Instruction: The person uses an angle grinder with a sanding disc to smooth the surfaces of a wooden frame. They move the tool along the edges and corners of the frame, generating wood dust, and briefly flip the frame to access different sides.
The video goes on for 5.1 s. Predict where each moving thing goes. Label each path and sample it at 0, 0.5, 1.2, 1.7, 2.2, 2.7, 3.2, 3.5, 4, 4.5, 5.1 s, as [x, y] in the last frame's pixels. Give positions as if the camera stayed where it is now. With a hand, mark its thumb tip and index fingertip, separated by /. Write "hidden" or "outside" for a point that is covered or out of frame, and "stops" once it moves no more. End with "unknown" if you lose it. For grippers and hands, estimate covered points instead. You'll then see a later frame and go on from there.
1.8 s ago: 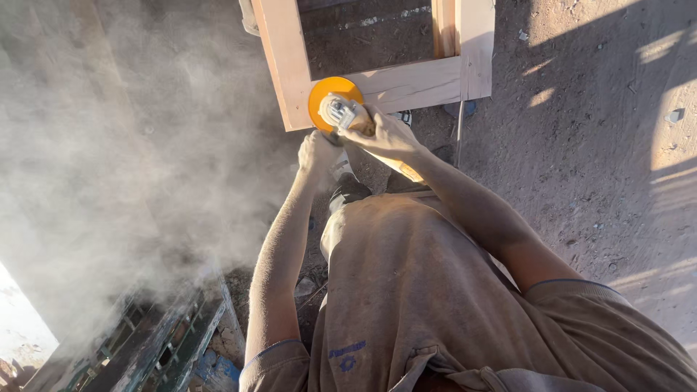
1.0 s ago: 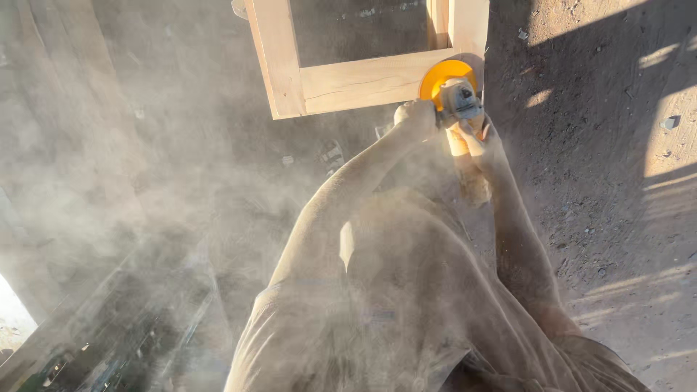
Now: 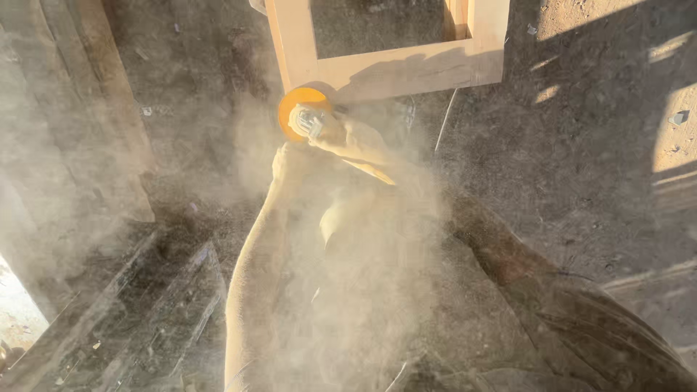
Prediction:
yellow angle grinder with sanding disc: [323, 131] [471, 118] [414, 108] [324, 124] [317, 32] [348, 109] [365, 106] [363, 115] [500, 112] [375, 120] [367, 112]
left hand: [318, 139]/[308, 143] [452, 128]/[433, 131] [394, 120]/[386, 122] [311, 137]/[306, 147] [306, 52]/[295, 56] [338, 126]/[328, 139] [348, 130]/[338, 133] [353, 137]/[338, 139] [478, 115]/[474, 112] [360, 130]/[351, 133] [348, 128]/[339, 130]
right hand: [347, 141]/[353, 112] [464, 129]/[472, 107] [407, 124]/[412, 98] [315, 139]/[334, 106] [301, 37]/[326, 12] [346, 124]/[367, 93] [357, 120]/[387, 97] [357, 131]/[377, 101] [500, 114]/[501, 111] [369, 134]/[382, 109] [348, 127]/[374, 98]

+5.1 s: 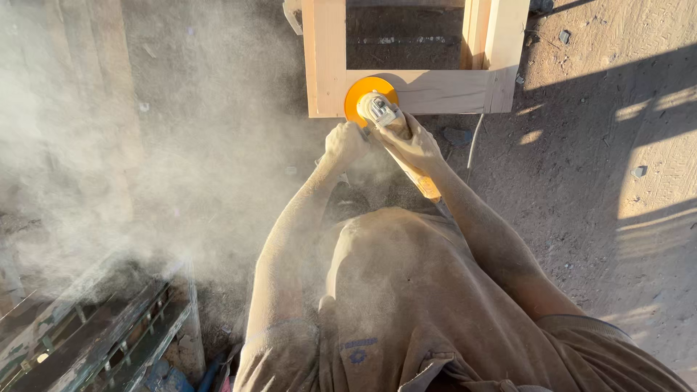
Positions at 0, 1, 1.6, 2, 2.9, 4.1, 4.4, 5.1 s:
yellow angle grinder with sanding disc: [390, 124] [523, 109] [534, 89] outside [416, 54] outside outside outside
left hand: [367, 139]/[357, 140] [489, 115]/[476, 118] [509, 104]/[492, 111] outside/[538, 3] [415, 84]/[416, 101] outside outside [390, 24]/[392, 39]
right hand: [377, 132]/[399, 111] [527, 113]/[533, 99] [539, 98]/[545, 75] outside [440, 55]/[411, 43] outside outside outside

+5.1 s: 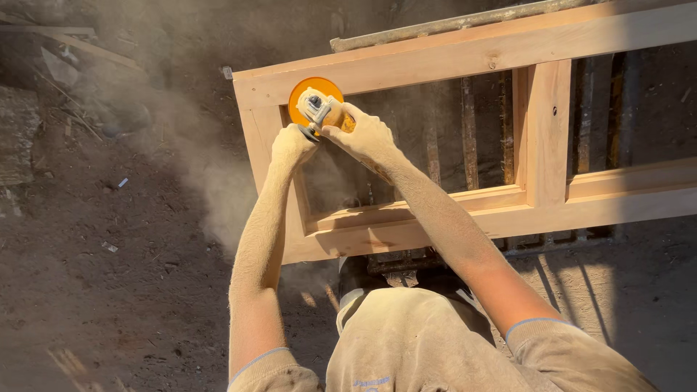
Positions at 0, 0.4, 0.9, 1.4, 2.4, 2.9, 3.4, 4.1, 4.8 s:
yellow angle grinder with sanding disc: [332, 118] [518, 100] [491, 100] [278, 132] [449, 330] outside outside [645, 327] [647, 233]
light wooden frame with crossbar: [550, 133] [550, 133] [550, 133] [550, 133] [550, 133] [550, 133] [550, 133] [550, 133] [626, 124]
left hand: [315, 137]/[306, 143] [477, 112]/[471, 110] [455, 107]/[449, 103] [264, 147]/[254, 153] [407, 307]/[402, 299] [576, 367]/[567, 352] [537, 297]/[552, 258] [504, 232]/[527, 205] [556, 247]/[597, 184]
right hand: [325, 131]/[338, 110] [516, 107]/[526, 94] [491, 104]/[501, 92] [272, 152]/[283, 135] outside/[503, 372] outside outside [626, 323]/[626, 317] [620, 221]/[634, 245]

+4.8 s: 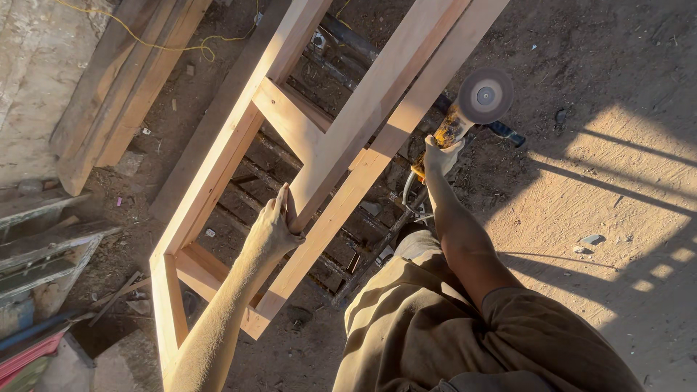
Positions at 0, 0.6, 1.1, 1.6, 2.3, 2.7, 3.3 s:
yellow angle grinder with sanding disc: [455, 125] [455, 125] [457, 127] [453, 125] [446, 114] [447, 116] [439, 126]
light wooden frame with crossbar: [292, 122] [283, 119] [284, 119] [286, 119] [287, 117] [287, 117] [307, 140]
left hand: [299, 238]/[281, 184] [289, 237]/[271, 178] [290, 238]/[277, 180] [288, 236]/[276, 181] [291, 235]/[280, 179] [292, 235]/[280, 181] [317, 262]/[304, 207]
right hand: [428, 136]/[467, 137] [423, 135]/[467, 135] [427, 141]/[468, 139] [425, 138]/[464, 134] [429, 124]/[454, 129] [431, 133]/[450, 132] [430, 97]/[401, 79]

